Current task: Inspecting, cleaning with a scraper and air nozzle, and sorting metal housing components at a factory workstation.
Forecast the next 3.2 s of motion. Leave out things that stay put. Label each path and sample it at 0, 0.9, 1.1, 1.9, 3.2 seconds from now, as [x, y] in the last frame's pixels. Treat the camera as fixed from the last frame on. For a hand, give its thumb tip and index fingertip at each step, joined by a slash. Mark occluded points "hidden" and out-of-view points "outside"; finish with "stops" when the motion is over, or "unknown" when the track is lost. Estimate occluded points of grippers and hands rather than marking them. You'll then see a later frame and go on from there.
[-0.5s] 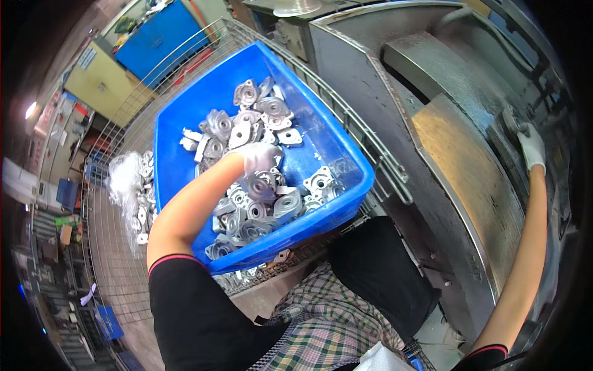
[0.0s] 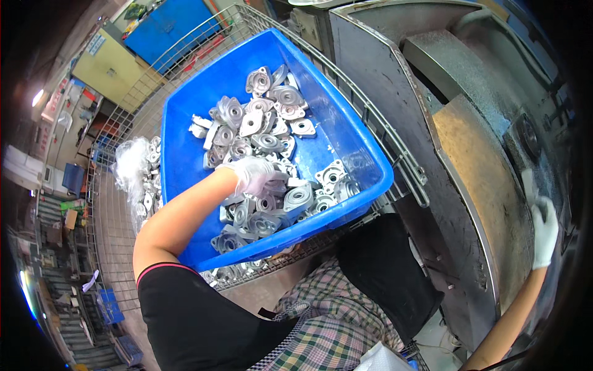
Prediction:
oval cast metal housing: [529, 185] [508, 254] [507, 253] [511, 258] [506, 248]
oval cast metal housing: [271, 188] [499, 196] [502, 196] [528, 124] [544, 149]
left hand: [263, 201]/[285, 177] [496, 201]/[496, 178] [500, 208]/[504, 182] [516, 121]/[519, 115] [489, 255]/[508, 222]
right hand: [538, 211]/[539, 201] [513, 279]/[515, 270] [512, 277]/[516, 267] [511, 281]/[514, 275] [507, 271]/[513, 265]

